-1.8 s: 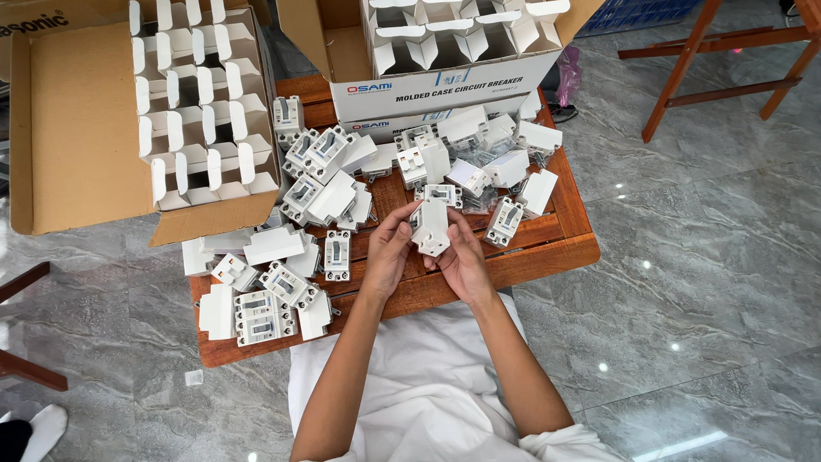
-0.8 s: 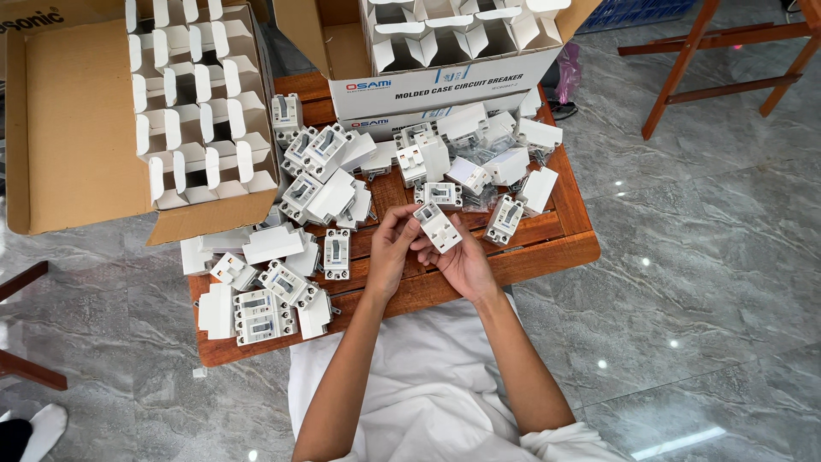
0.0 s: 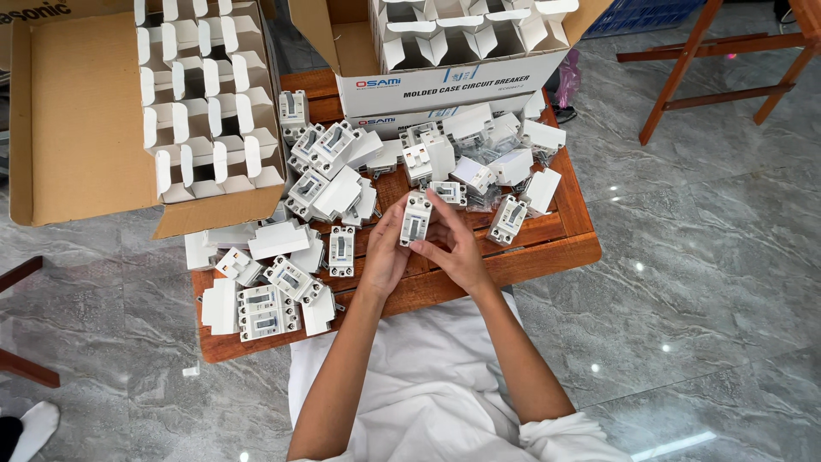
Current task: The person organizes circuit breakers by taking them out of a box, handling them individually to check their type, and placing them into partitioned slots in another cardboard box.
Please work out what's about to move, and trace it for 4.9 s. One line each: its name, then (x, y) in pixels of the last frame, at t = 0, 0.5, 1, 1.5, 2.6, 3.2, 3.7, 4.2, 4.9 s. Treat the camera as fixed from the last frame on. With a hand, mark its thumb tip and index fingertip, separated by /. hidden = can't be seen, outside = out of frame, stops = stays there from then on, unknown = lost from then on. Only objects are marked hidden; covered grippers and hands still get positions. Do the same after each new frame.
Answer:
white circuit breaker: (416, 219) (412, 219) (413, 220) (409, 218) (413, 217) (426, 221) (431, 222) (433, 220) (499, 221)
small white product box: hidden hidden hidden hidden hidden hidden outside outside (425, 242)
left hand: (398, 206)/(412, 191) (402, 211)/(408, 192) (403, 212)/(408, 191) (396, 211)/(402, 193) (399, 213)/(402, 195) (415, 215)/(414, 197) outside outside (445, 263)/(405, 217)
right hand: (412, 244)/(432, 187) (408, 227)/(419, 191) (411, 224)/(418, 194) (432, 212)/(424, 183) (412, 241)/(413, 216) (413, 242)/(430, 191) (430, 232)/(435, 194) (431, 229)/(432, 190) (506, 222)/(516, 192)

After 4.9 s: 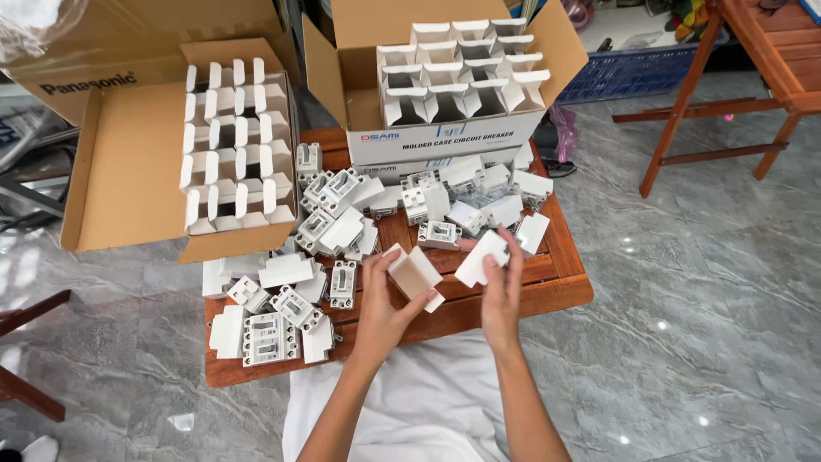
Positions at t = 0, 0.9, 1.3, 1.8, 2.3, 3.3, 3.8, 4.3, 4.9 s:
white circuit breaker: (482, 258) (410, 271) (409, 274) (411, 284) (410, 283) (409, 283) (408, 283) (411, 285) hidden
left hand: (433, 296)/(397, 253) (438, 301)/(401, 260) (432, 299)/(401, 261) (443, 307)/(397, 271) (442, 306)/(397, 271) (438, 305)/(396, 271) (434, 306)/(396, 271) (444, 309)/(399, 264) (427, 303)/(400, 273)
right hand: (488, 258)/(498, 232) (405, 283)/(418, 271) (404, 289)/(416, 291) (487, 252)/(489, 252) (472, 247)/(474, 252) (435, 286)/(426, 279) (426, 294)/(419, 289) (452, 310)/(451, 287) (426, 287)/(434, 259)

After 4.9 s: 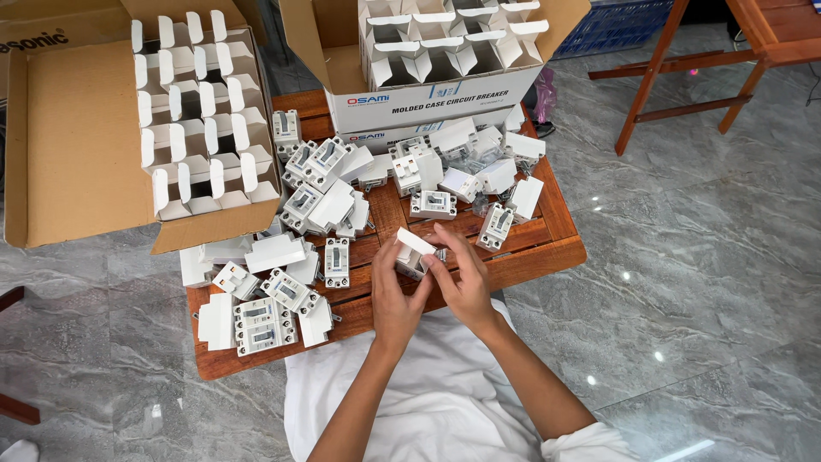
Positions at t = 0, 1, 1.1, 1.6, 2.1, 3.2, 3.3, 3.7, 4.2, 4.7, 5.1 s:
small white product box: (417, 254) (412, 255) (412, 255) (417, 253) (423, 127) (338, 27) (338, 26) (339, 35) stops
left hand: (428, 271)/(399, 243) (422, 272)/(392, 239) (420, 273)/(392, 239) (419, 273)/(396, 236) (398, 195)/(354, 148) (381, 130)/(369, 87) (382, 131)/(369, 87) (381, 139)/(368, 88) (407, 199)/(386, 154) (419, 199)/(407, 165) (421, 226)/(418, 204)
right hand: (429, 256)/(436, 226) (408, 265)/(399, 250) (407, 271)/(399, 253) (418, 266)/(423, 234) (440, 153)/(448, 101) (339, 33)/(337, 3) (337, 29)/(335, 5) outside (409, 67)/(404, 52) (447, 230)/(456, 208) (441, 231)/(447, 210)

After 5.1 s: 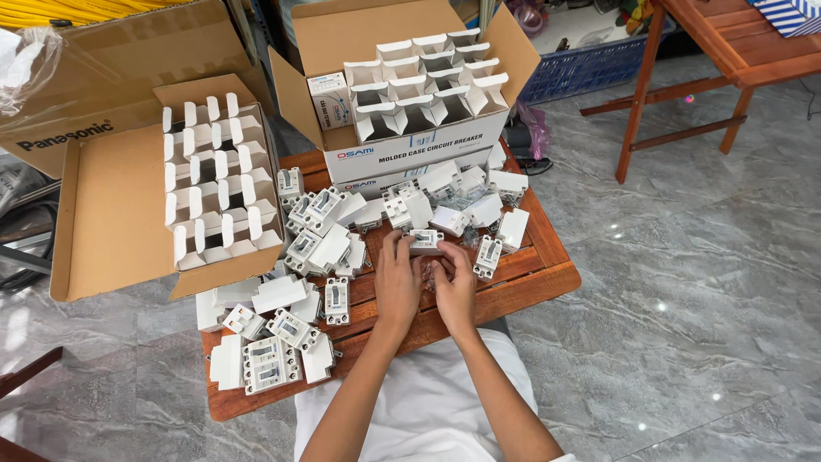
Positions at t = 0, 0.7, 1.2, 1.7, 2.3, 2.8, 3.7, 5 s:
white circuit breaker: (425, 241) (424, 252) (411, 256) (400, 265) stops
left hand: (415, 259)/(411, 239) (414, 270)/(415, 244) (415, 282)/(402, 264) (403, 288)/(389, 264) (397, 292)/(386, 265) (385, 291)/(379, 266) (390, 289)/(385, 266) (396, 290)/(385, 268)
right hand: (433, 262)/(437, 243) (439, 262)/(442, 247) (426, 254)/(419, 231) (414, 264)/(408, 242) (416, 270)/(410, 246) (405, 280)/(410, 248) (419, 271)/(409, 252) (425, 262)/(410, 252)

